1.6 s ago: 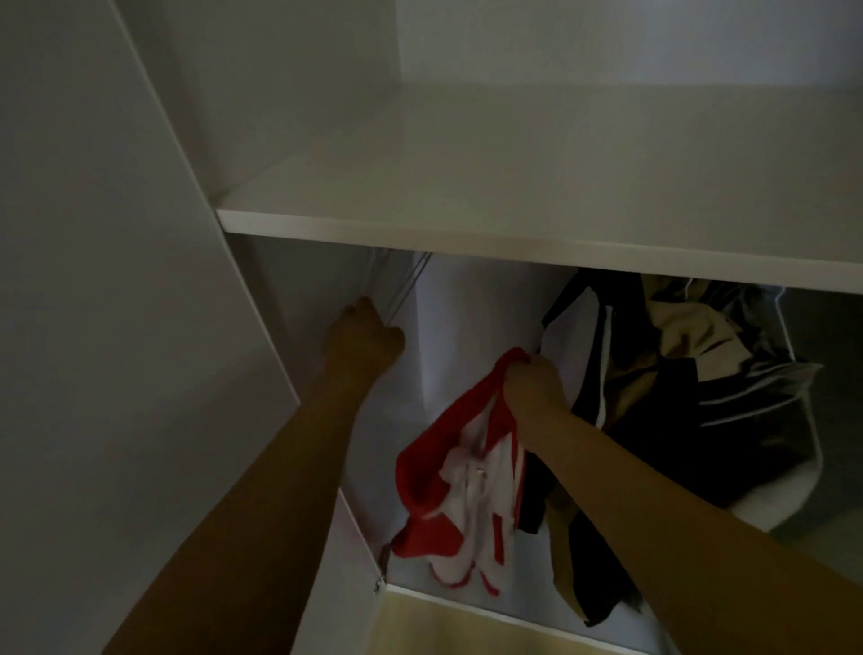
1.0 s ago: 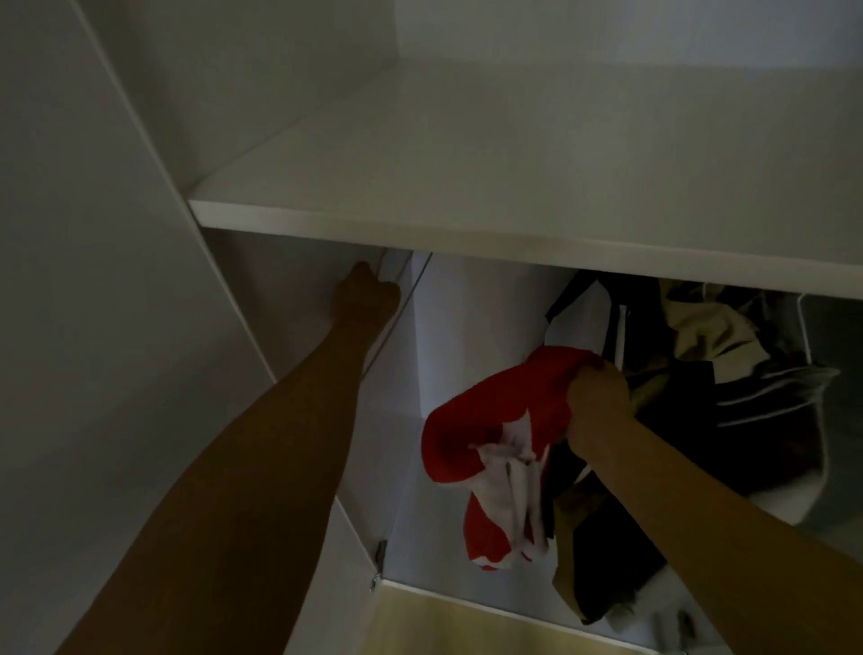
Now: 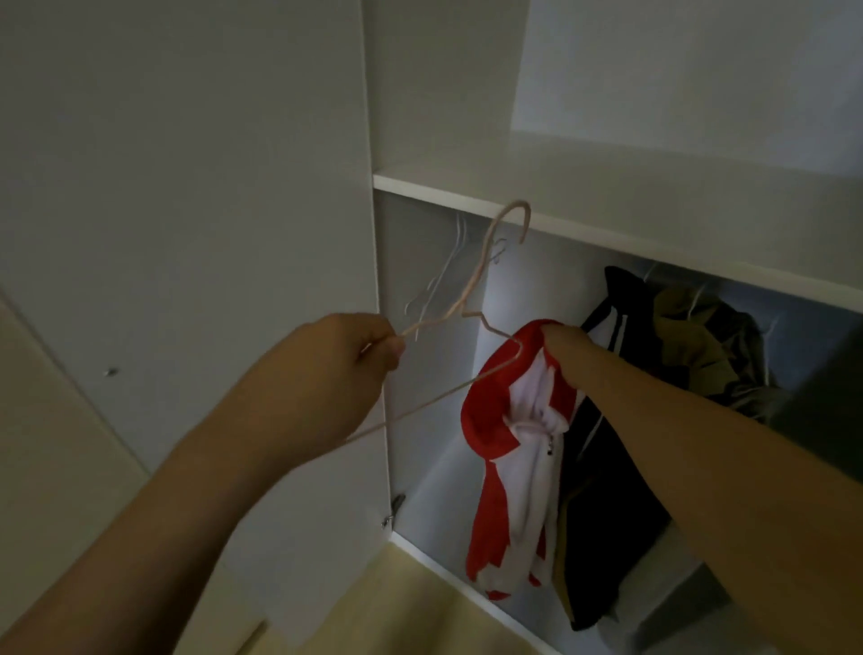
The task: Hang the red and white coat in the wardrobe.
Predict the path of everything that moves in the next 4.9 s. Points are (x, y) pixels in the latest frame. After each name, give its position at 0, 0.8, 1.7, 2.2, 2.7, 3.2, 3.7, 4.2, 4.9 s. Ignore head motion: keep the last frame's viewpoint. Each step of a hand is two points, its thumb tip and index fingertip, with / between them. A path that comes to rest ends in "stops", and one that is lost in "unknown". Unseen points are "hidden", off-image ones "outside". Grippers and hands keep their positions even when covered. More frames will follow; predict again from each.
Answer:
red and white coat: (519, 452) (435, 431) (470, 438) (581, 513) (585, 508) (643, 533) (651, 572) (635, 561) (445, 543)
pink wire hanger: (456, 331) (353, 312) (458, 208) (683, 292) (765, 345) (762, 394) (717, 388) (688, 381) (483, 346)
left hand: (397, 332)/(390, 369) (292, 301)/(293, 337) (388, 352)/(336, 332) (468, 319)/(505, 328) (471, 283)/(472, 289) (452, 278)/(453, 297) (586, 308)/(586, 333) (565, 378)/(553, 394) (384, 405)/(348, 452)
right hand: (539, 332)/(536, 333) (490, 248)/(472, 259) (523, 180)/(517, 190) (703, 285)/(696, 311) (796, 326)/(764, 339) (711, 375)/(691, 349) (687, 382)/(670, 370) (687, 320)/(651, 331) (510, 280)/(483, 342)

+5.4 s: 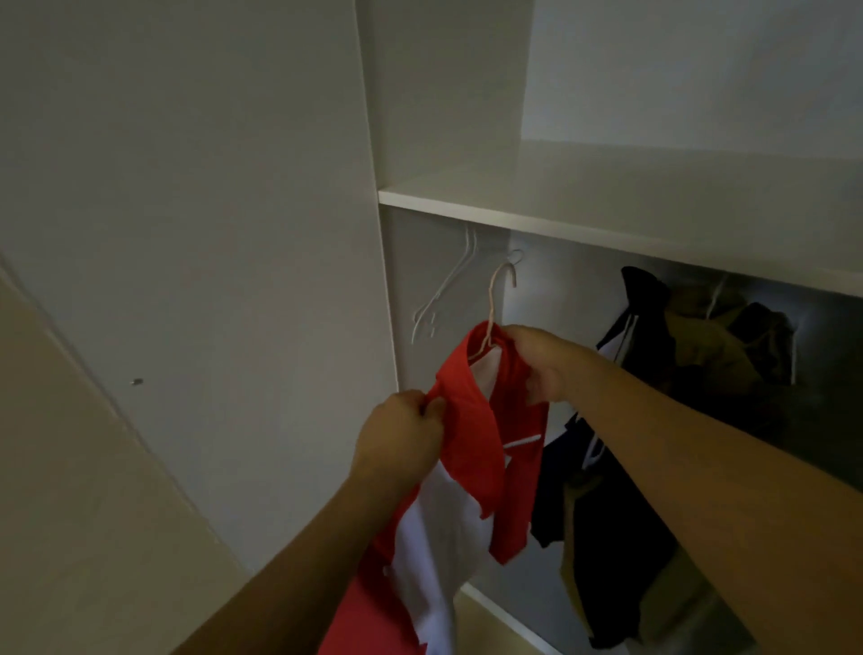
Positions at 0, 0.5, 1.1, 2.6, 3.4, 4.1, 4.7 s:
red and white coat: (452, 493) (512, 386) (571, 363) (573, 383) (573, 383) (573, 383) hidden
pink wire hanger: (488, 338) (537, 279) (593, 237) hidden hidden hidden hidden
left hand: (439, 392)/(433, 426) (496, 349)/(496, 364) (564, 305)/(567, 312) (549, 328)/(536, 303) (711, 624)/(747, 586) unknown
right hand: (486, 337)/(474, 360) (545, 308)/(539, 312) (624, 264)/(598, 275) (654, 351)/(654, 346) outside unknown

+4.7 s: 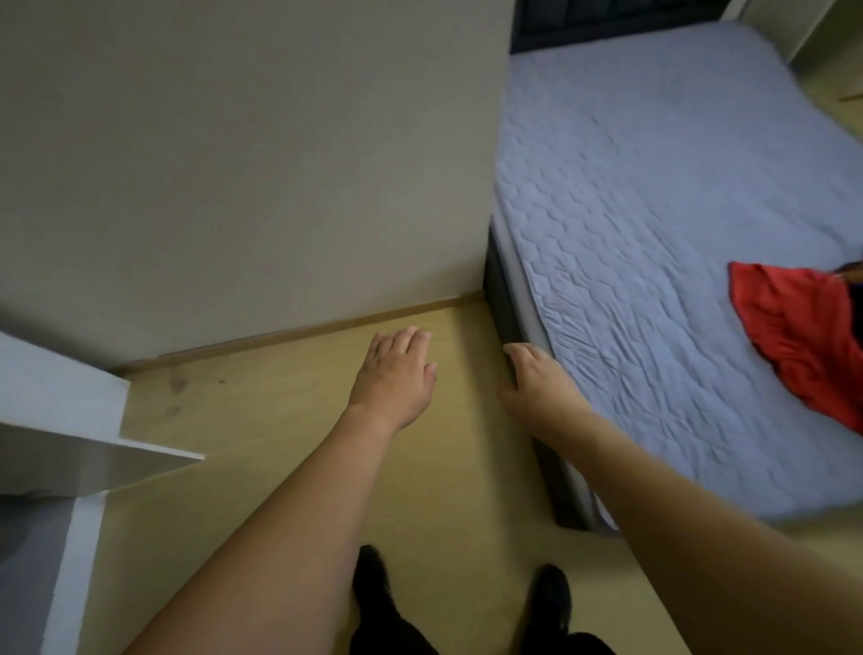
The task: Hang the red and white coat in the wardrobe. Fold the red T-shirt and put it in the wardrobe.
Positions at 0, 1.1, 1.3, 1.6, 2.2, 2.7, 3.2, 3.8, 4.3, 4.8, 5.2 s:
red polo T-shirt: (802, 335) (802, 335) (802, 335) (802, 335) (821, 356) (731, 366) (712, 382) (672, 369) (685, 303) outside outside
left hand: (434, 359)/(425, 329) outside/(843, 353) outside/(848, 343) outside outside (697, 414)/(684, 404) (672, 400)/(662, 417) (633, 396)/(628, 389) (683, 308)/(686, 300) outside outside
right hand: (506, 381)/(506, 342) outside outside outside outside (762, 370)/(736, 345) (665, 376)/(666, 372) (665, 329)/(663, 330) (733, 251)/(726, 264) outside outside

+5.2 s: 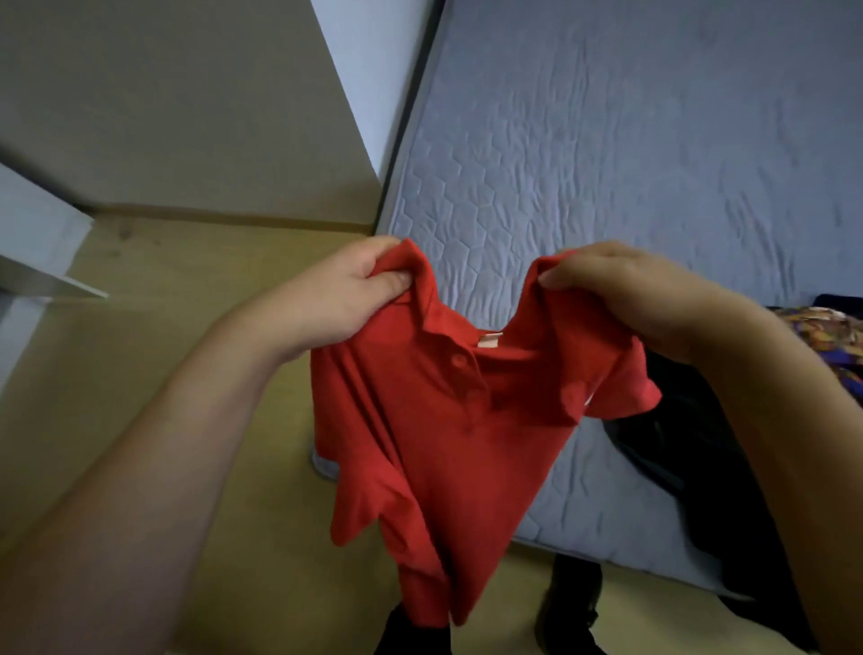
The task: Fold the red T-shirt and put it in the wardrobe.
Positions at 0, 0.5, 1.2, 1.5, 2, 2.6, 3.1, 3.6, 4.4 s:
red polo T-shirt: (458, 419) (486, 376) (486, 374) (487, 372) (484, 402) (480, 391) (490, 378) (504, 371) (508, 377)
left hand: (418, 272)/(429, 277) (424, 356)/(416, 357) (408, 424)/(415, 434) (424, 426)/(429, 426) (414, 403)/(410, 407) (394, 334)/(392, 337) (453, 318)/(450, 294) (513, 272)/(515, 273) (506, 271)/(500, 278)
right hand: (535, 282)/(545, 309) (531, 340)/(542, 334) (556, 436)/(560, 453) (563, 462)/(565, 463) (554, 411)/(558, 416) (554, 320)/(555, 323) (557, 327)/(583, 316) (581, 312)/(577, 319) (593, 328)/(598, 335)

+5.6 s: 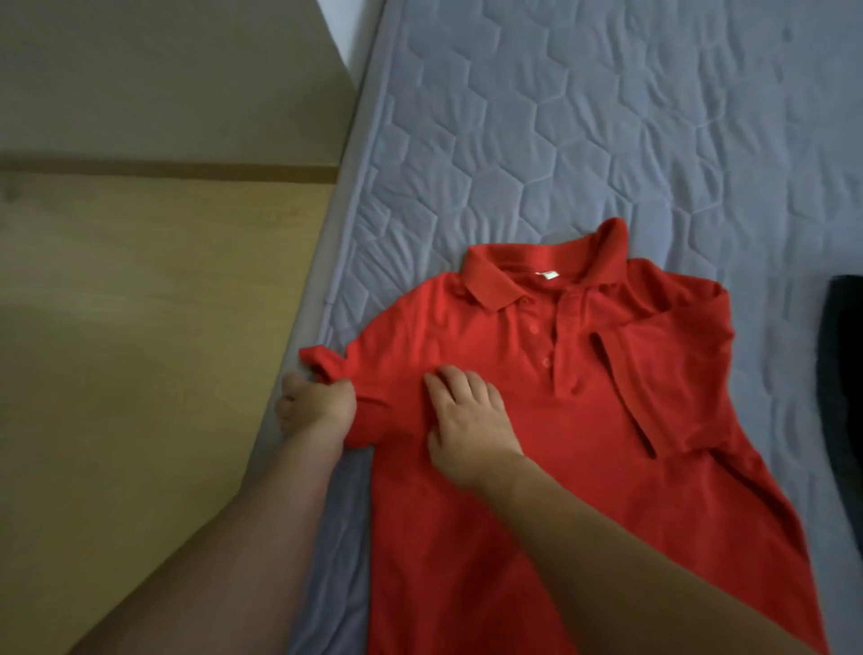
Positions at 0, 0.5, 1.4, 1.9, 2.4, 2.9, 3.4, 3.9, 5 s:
red polo T-shirt: (566, 466) (561, 466) (566, 449) (572, 482) (570, 545) (579, 555) (581, 410) (562, 405) (579, 389)
left hand: (341, 385)/(301, 385) (324, 327)/(312, 331) (485, 274)/(494, 265) (515, 405)/(521, 336) (429, 560)/(383, 531) outside (372, 341)/(373, 362) (428, 316)/(409, 325) (397, 310)/(398, 313)
right hand: (429, 426)/(428, 368) (363, 453)/(394, 419) (603, 279)/(614, 214) (642, 443)/(595, 369) (670, 571)/(779, 519) outside (803, 309)/(767, 325) (669, 337)/(671, 348) (430, 453)/(443, 447)

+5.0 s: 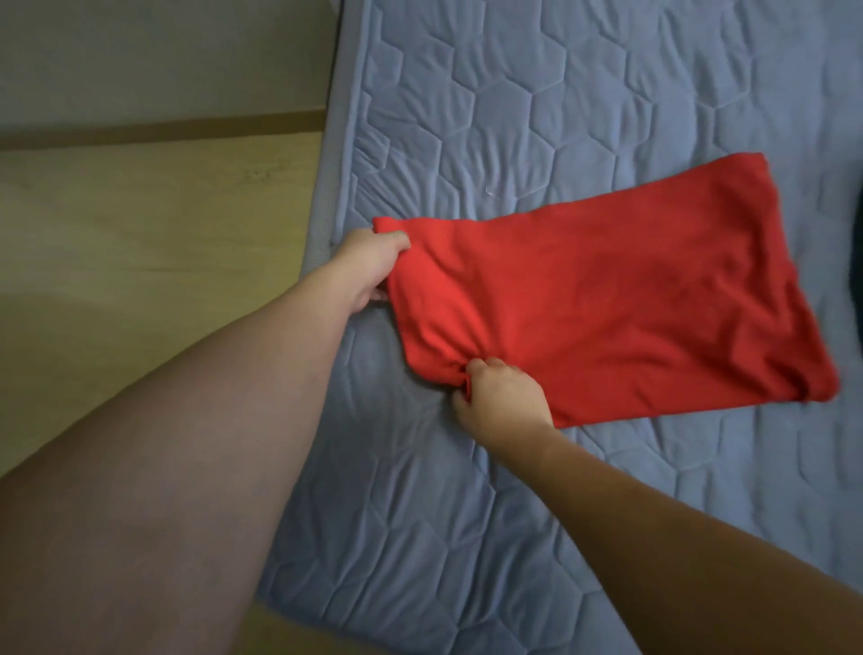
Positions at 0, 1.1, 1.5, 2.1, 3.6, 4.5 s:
red polo T-shirt: (607, 304) (693, 304) (682, 310) (696, 336) hidden hidden
left hand: (410, 243)/(410, 245) (725, 164)/(691, 171) (752, 206)/(694, 193) (702, 268)/(640, 260) unknown
right hand: (458, 383)/(469, 378) (786, 336)/(777, 349) (741, 301)/(759, 309) (835, 288)/outside unknown

